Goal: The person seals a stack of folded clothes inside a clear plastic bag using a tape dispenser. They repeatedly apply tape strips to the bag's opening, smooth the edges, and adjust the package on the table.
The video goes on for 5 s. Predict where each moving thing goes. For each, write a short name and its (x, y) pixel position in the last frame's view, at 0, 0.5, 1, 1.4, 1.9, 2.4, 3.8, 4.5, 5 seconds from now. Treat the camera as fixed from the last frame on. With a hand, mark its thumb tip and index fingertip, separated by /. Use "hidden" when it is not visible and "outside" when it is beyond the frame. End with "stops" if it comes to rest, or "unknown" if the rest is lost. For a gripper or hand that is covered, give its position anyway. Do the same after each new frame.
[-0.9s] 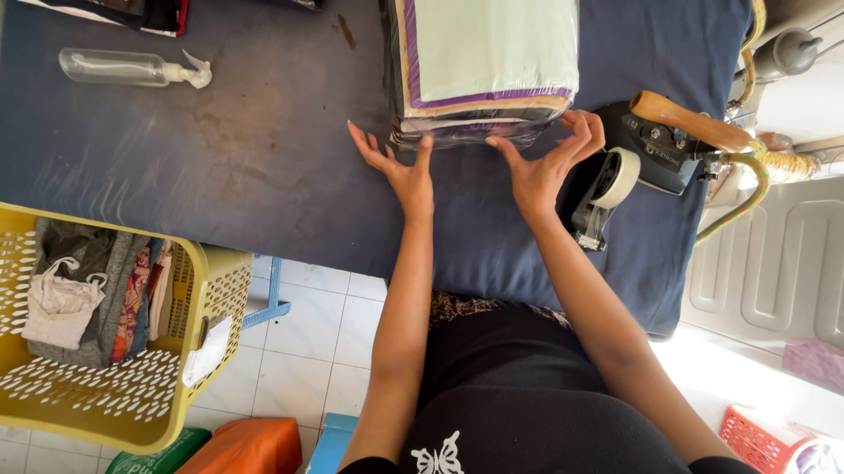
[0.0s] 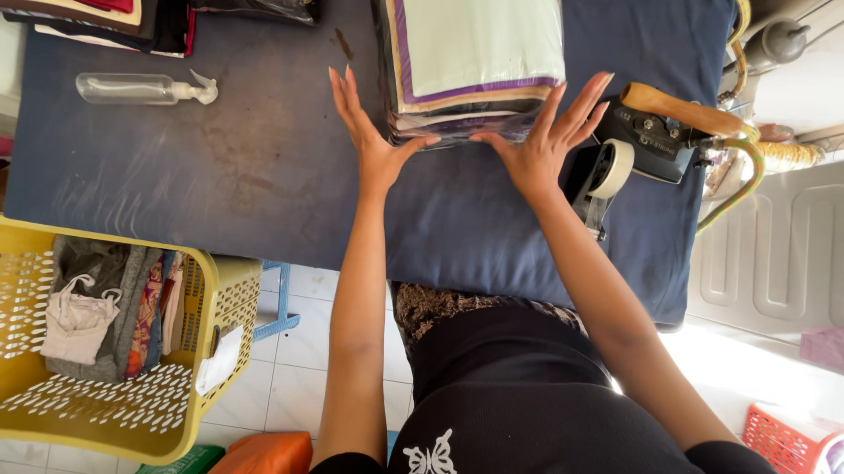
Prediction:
stack of folded clothes in clear plastic bag, pale green on top: (472, 59) (470, 87) (470, 87) (470, 87) (470, 87) (470, 87) (470, 87) (476, 74) (471, 66)
black tape dispenser: (596, 187) (596, 187) (612, 187) (619, 183) (617, 187) (606, 182) stops
strip of clear tape: hidden hidden hidden (595, 259) (588, 257) (543, 232) (455, 139) hidden hidden
left hand: (439, 141)/(345, 77) (486, 198)/(471, 171) (587, 232)/(595, 212) (590, 223)/(595, 207) (602, 238)/(595, 210) (530, 220)/(526, 195) (433, 139)/(409, 141) (446, 139)/(363, 96) (439, 139)/(362, 88)
right hand: (475, 141)/(567, 90) (643, 199)/(656, 190) (620, 210)/(619, 222) (598, 265)/(594, 282) (582, 267)/(579, 280) (551, 257)/(555, 247) (477, 139)/(494, 138) (477, 139)/(581, 93) (477, 135)/(582, 83)

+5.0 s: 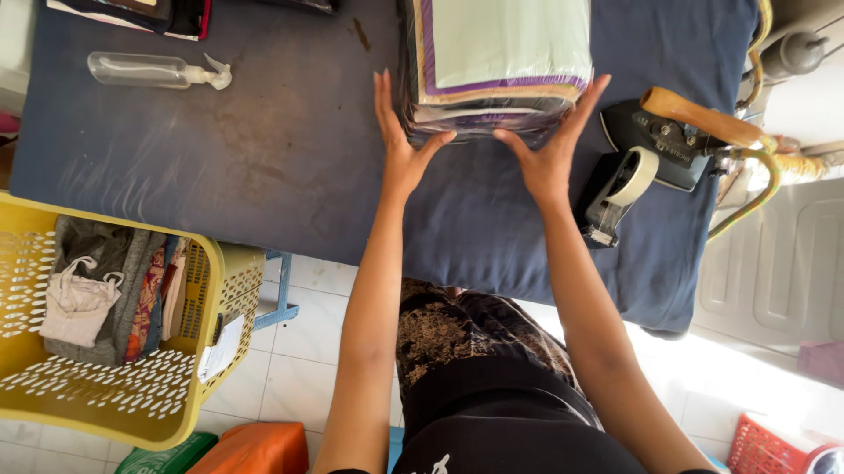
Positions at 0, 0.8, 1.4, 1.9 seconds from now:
stack of folded clothes in clear plastic bag, pale green on top: (496, 63) outside outside outside
left hand: (456, 136)/(381, 76) (416, 81)/(361, 35) outside outside
right hand: (495, 135)/(610, 91) (473, 105)/(548, 39) (432, 12)/outside outside

